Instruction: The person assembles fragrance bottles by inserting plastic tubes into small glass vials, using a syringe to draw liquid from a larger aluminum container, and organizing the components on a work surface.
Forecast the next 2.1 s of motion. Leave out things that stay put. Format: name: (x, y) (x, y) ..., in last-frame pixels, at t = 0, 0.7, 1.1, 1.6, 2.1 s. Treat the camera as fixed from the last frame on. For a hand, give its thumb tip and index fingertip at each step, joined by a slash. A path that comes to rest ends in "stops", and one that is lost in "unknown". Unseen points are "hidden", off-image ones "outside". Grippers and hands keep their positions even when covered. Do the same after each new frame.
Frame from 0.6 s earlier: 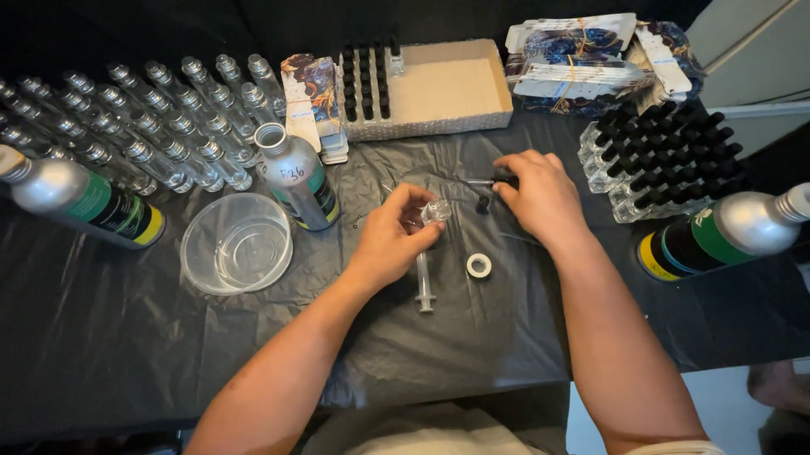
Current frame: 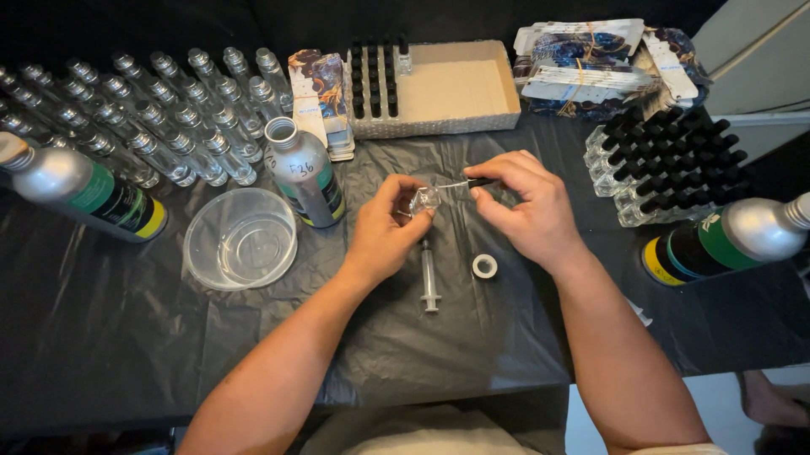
black spray pump with plastic tube: (478, 182) (471, 189) (457, 199) (466, 203) (460, 207)
left hand: (429, 213)/(421, 189) (432, 217)/(425, 192) (437, 219)/(437, 192) (442, 223)/(446, 198) (443, 223)/(447, 198)
right hand: (473, 189)/(470, 176) (467, 195)/(460, 183) (459, 210)/(452, 194) (450, 204)/(460, 215) (463, 175)/(461, 215)

